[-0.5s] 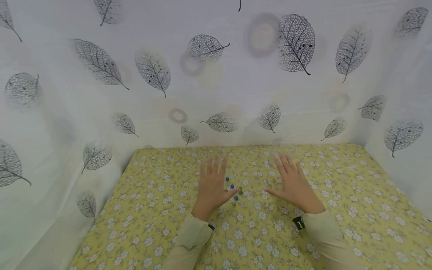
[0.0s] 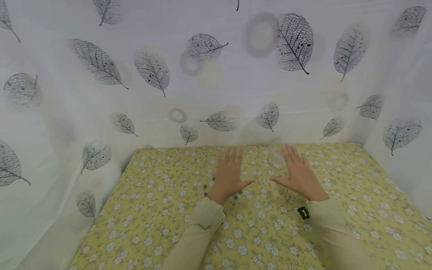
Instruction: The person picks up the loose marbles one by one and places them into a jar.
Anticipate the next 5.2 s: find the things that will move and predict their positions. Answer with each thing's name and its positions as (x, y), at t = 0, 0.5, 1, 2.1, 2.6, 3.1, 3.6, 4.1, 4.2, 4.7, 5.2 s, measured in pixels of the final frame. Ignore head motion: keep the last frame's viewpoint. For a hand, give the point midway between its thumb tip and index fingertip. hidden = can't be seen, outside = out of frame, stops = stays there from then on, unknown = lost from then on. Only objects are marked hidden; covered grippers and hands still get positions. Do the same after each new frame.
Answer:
clear plastic jar: (277, 158) (277, 158) (277, 158) (277, 158) (281, 157) (280, 157) (279, 160) (277, 166) (276, 169) (273, 181) (271, 189)
left hand: (249, 163) (266, 159) (272, 157) (275, 160) (275, 161) (273, 163) (271, 167) (268, 171) (267, 173) (262, 185) (260, 193)
right hand: (276, 164) (284, 156) (287, 152) (288, 154) (287, 155) (287, 157) (286, 163) (284, 172) (283, 175) (279, 189) (280, 196)

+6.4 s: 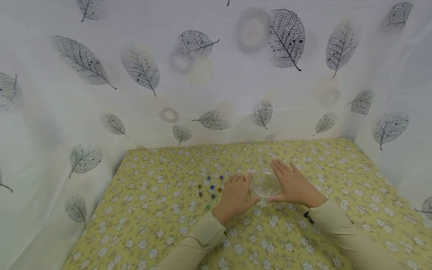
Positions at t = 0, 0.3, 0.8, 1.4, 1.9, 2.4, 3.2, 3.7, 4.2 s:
left hand: (256, 188) (256, 189) (257, 189) (252, 185) (241, 182) (228, 180) (214, 181) (211, 184) (202, 187)

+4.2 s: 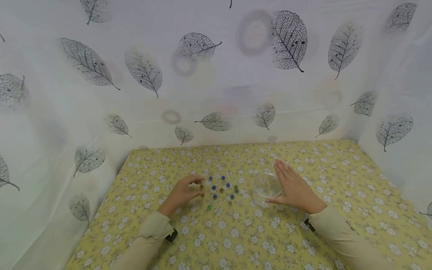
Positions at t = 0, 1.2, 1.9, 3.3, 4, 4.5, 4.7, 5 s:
dark brown marble: (202, 195) (203, 195) (203, 194) (201, 186) (212, 183) (225, 182) (232, 182) (241, 179)
left hand: (204, 187) (204, 196) (204, 196) (202, 187) (213, 185) (226, 184) (233, 183) (243, 181)

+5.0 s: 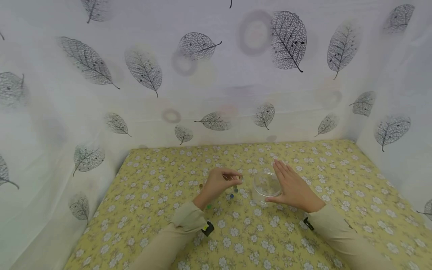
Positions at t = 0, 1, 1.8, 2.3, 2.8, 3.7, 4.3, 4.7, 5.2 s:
dark brown marble: (241, 178) (260, 181) hidden hidden hidden hidden hidden hidden hidden
left hand: (243, 180) (261, 182) (261, 180) (255, 178) (239, 172) (208, 171) (201, 180) (201, 184) (202, 186)

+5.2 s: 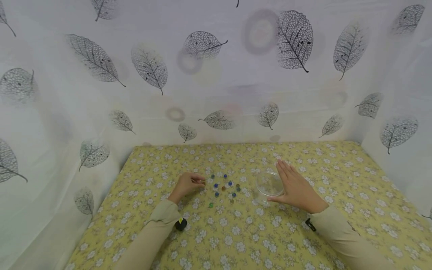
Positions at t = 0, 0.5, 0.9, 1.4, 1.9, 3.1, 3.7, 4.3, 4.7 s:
amber marble: (204, 184) (204, 184) (204, 184) (204, 184) (204, 184) (205, 178) (207, 177) (215, 175) (226, 174)
left hand: (205, 184) (205, 186) (205, 186) (205, 186) (205, 186) (205, 179) (208, 179) (215, 177) (227, 175)

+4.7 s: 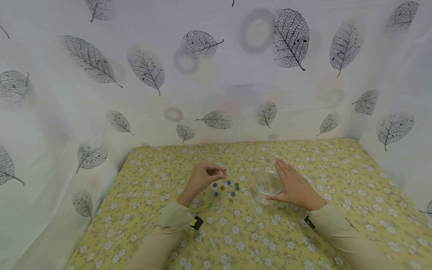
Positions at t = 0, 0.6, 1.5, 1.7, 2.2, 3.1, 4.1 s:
amber marble: (224, 173) (240, 173) (255, 177) (257, 178) (261, 182) hidden hidden
left hand: (226, 174) (241, 174) (256, 178) (259, 180) (263, 183) (263, 184) (253, 180)

